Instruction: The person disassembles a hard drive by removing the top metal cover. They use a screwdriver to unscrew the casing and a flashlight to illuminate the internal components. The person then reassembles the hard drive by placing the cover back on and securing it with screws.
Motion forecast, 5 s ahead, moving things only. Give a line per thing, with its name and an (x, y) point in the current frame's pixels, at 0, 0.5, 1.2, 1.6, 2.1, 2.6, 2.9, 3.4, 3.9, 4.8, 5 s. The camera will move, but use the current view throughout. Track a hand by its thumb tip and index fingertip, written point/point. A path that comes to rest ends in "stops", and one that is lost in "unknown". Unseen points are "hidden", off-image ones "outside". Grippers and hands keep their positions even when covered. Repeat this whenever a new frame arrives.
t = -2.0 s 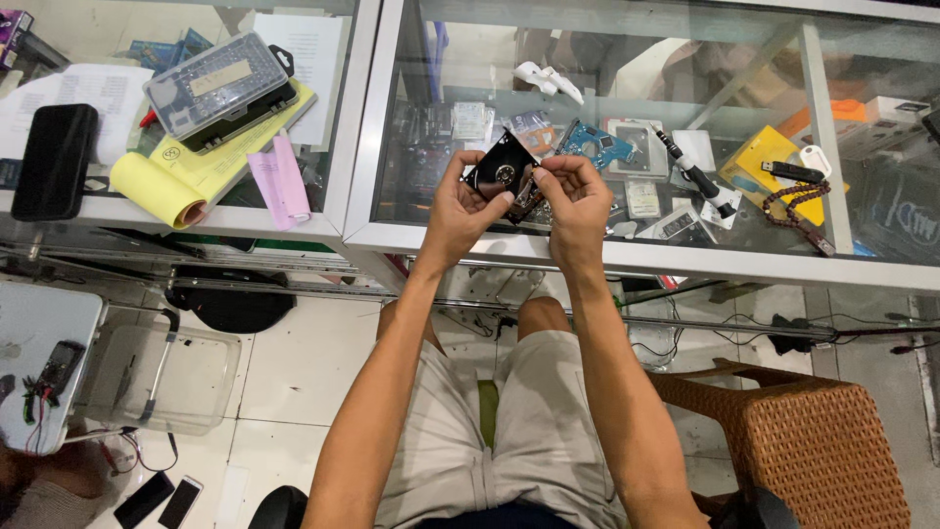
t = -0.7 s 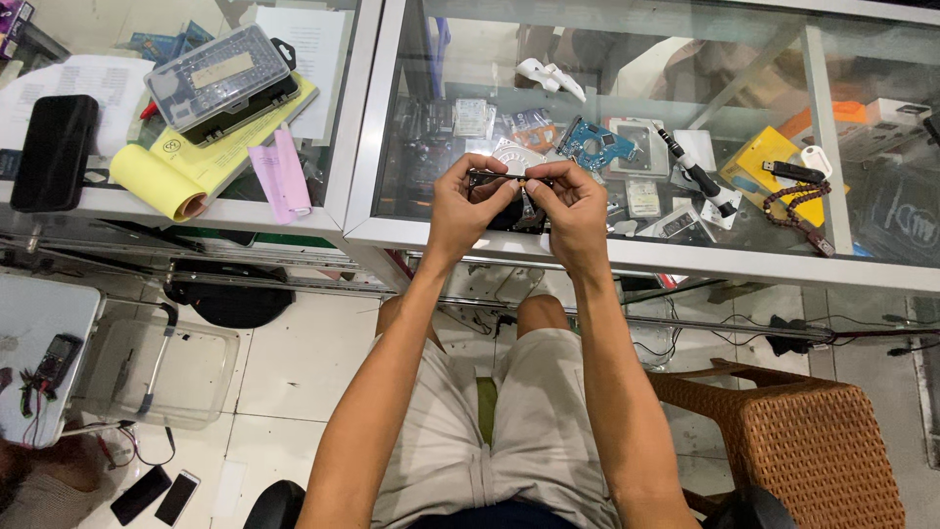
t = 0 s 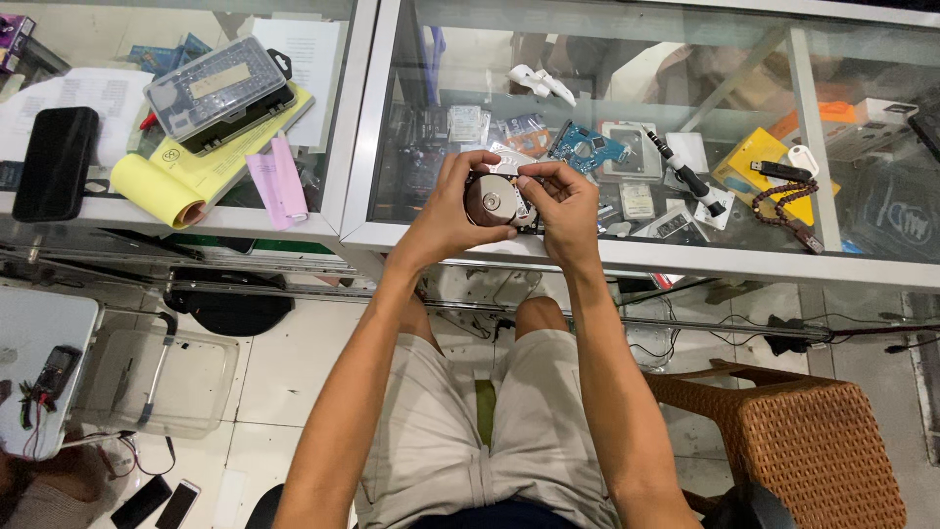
open hard drive with exposed platter: (501, 201) (498, 205) (495, 204) (493, 204) (481, 204) (468, 207) stops
silver metal drive cover: (508, 162) (508, 162) (508, 162) (508, 162) (508, 162) (505, 157) (514, 151) (518, 149) (521, 141) stops
left hand: (516, 238)/(497, 159) (501, 235)/(498, 172) (503, 230)/(507, 185) (502, 228)/(502, 184) (484, 226)/(485, 186) (471, 231)/(470, 192) (473, 227)/(471, 191) (474, 221)/(471, 184) (473, 223)/(473, 184) (461, 180)/(470, 177) (459, 181)/(468, 182)
right hand: (516, 180)/(522, 167) (513, 179)/(519, 165) (519, 176)/(517, 166) (530, 164)/(522, 156) (540, 153)/(529, 149) (529, 150)/(521, 135) (533, 143)/(531, 127) (560, 143)/(549, 125) (613, 142)/(586, 123) (628, 145)/(598, 130) (626, 144)/(597, 130)

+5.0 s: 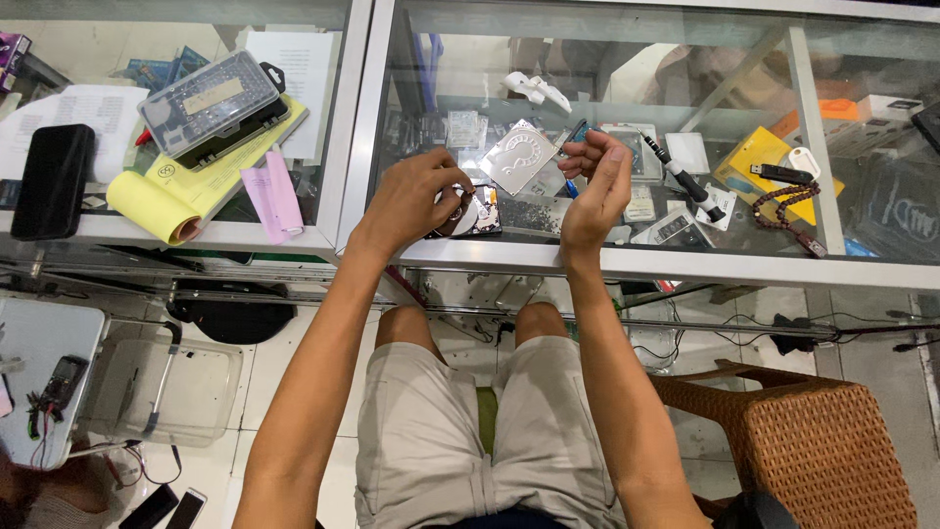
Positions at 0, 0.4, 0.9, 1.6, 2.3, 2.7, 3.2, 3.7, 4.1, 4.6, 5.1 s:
left hand: (453, 192)/(462, 193) (457, 192)/(463, 194) (472, 223)/(460, 186) (474, 223)/(459, 186) (475, 227)/(464, 206) (473, 226)/(466, 206) (473, 225)/(467, 206) (471, 226)/(468, 205) (468, 226)/(463, 197) (477, 240)/(456, 185) (478, 237)/(458, 185)
right hand: (620, 153)/(591, 138) (619, 152)/(590, 138) (496, 176)/(492, 174) (478, 189)/(476, 186) (479, 187)/(486, 184) stops

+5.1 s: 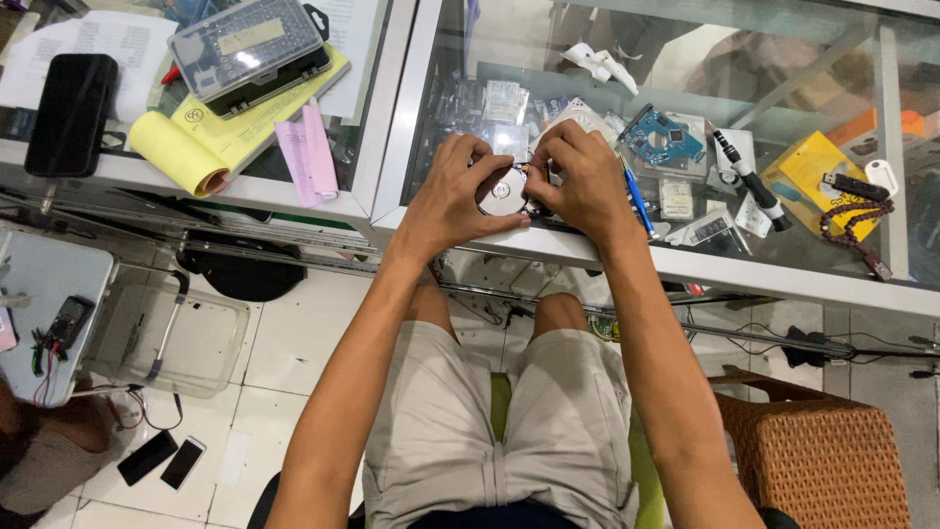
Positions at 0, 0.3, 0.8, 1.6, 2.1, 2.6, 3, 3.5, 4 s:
open hard drive with exposed platter: (508, 191) (507, 191) (508, 190) (512, 191) (524, 172) (552, 132) (545, 132) stops
left hand: (527, 223)/(514, 164) (529, 224)/(512, 168) (528, 221)/(512, 165) (526, 223)/(514, 162) (539, 208)/(531, 136) (548, 166)/(514, 103) (550, 160)/(510, 97) (545, 161)/(503, 99) (551, 163)/(511, 101)
right hand: (530, 166)/(541, 169) (529, 167)/(541, 170) (530, 165)/(540, 168) (536, 161)/(540, 166) (559, 145)/(553, 136) (595, 119)/(593, 106) (584, 123)/(587, 116) (570, 129)/(572, 127) (578, 123)/(581, 121)

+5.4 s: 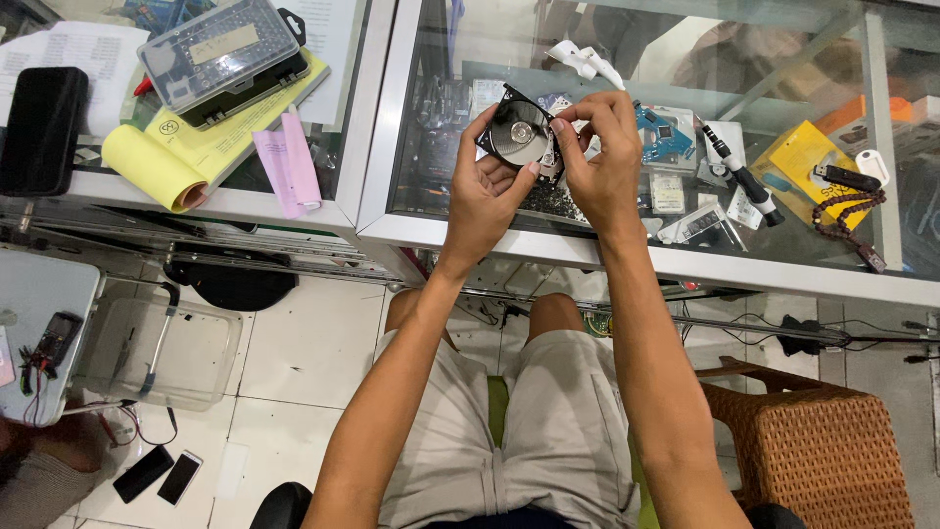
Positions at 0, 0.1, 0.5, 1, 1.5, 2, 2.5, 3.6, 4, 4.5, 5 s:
open hard drive with exposed platter: (526, 138) (526, 138) (525, 138) (524, 137) (524, 137) (523, 136) (523, 135) (472, 178) (464, 179) stops
left hand: (535, 168)/(498, 111) (534, 168)/(497, 110) (534, 167)/(498, 112) (534, 168)/(497, 110) (534, 168)/(496, 110) (535, 164)/(492, 105) (532, 163)/(490, 105) (447, 159)/(447, 139) (423, 140)/(447, 140) (439, 151)/(446, 148) (436, 154)/(445, 145)
right hand: (560, 119)/(560, 120) (560, 119)/(559, 121) (563, 125)/(557, 123) (563, 128)/(555, 128) (565, 131)/(552, 130) (564, 128)/(549, 127) (571, 119)/(564, 112) (508, 209)/(510, 179) (494, 206)/(500, 184) (494, 206)/(502, 191) (510, 167)/(507, 157)

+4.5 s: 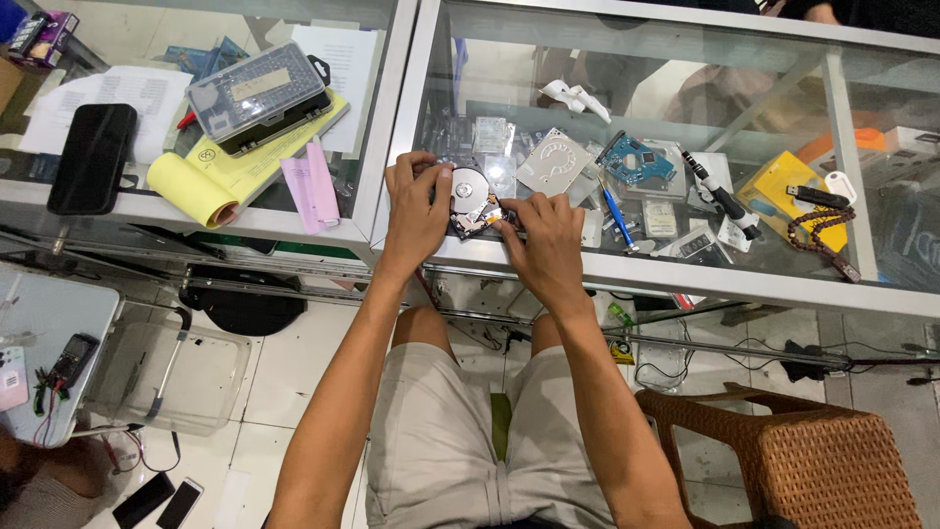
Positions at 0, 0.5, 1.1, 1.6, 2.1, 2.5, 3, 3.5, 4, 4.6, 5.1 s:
black and silver screwdriver: (720, 193) (720, 193) (720, 193) (720, 193) (720, 193) (720, 193) (720, 193) (713, 186) (543, 198) (533, 210) (544, 200)
left hand: (446, 173)/(453, 171) (444, 176)/(452, 169) (444, 177)/(450, 167) (507, 187)/(504, 172) (435, 170)/(444, 164) (431, 174)/(442, 170) (448, 176)/(458, 174) (456, 177)/(464, 175) (476, 183)/(478, 179) stops
right hand: (495, 220)/(502, 207) (509, 186)/(506, 178) (499, 184)/(508, 181) (507, 173)/(506, 174) (601, 178)/(598, 180) (610, 208)/(623, 206) (618, 200)/(624, 202) (718, 187)/(739, 182) (545, 209)/(553, 195) (534, 217)/(535, 204) (550, 207)/(543, 198)

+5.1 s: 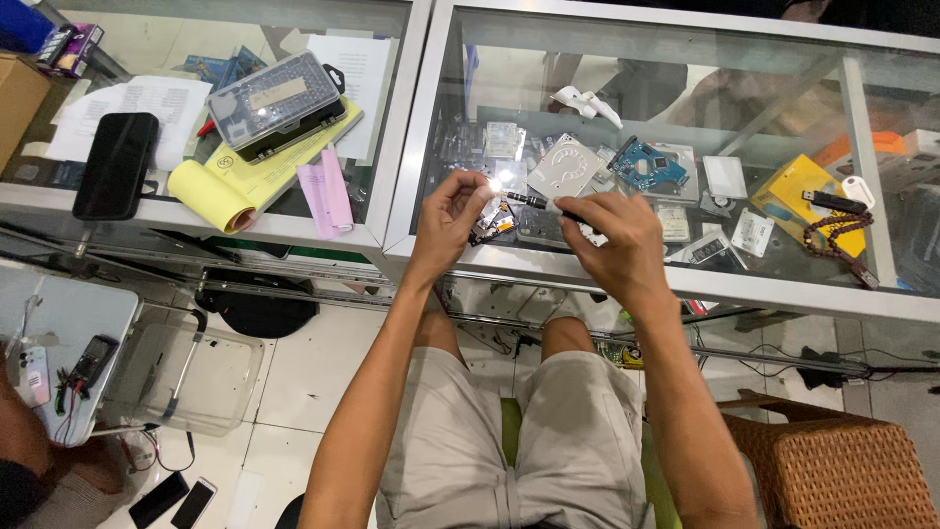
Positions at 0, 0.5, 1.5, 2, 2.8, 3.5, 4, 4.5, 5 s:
black and silver screwdriver: (555, 207) (574, 208) (584, 190) (560, 208) (567, 178) (526, 177) (512, 182) stops
left hand: (488, 190)/(489, 185) (482, 186)/(483, 183) (511, 212)/(458, 151) (531, 208)/(441, 141) (470, 202)/(476, 182) (472, 201)/(470, 172) (490, 207)/(468, 166) stops
right hand: (562, 214)/(555, 206) (576, 214)/(586, 177) (600, 179)/(609, 180) (567, 197)/(581, 201) (554, 200)/(556, 184) (527, 192)/(528, 191) (508, 199)/(518, 201) stops

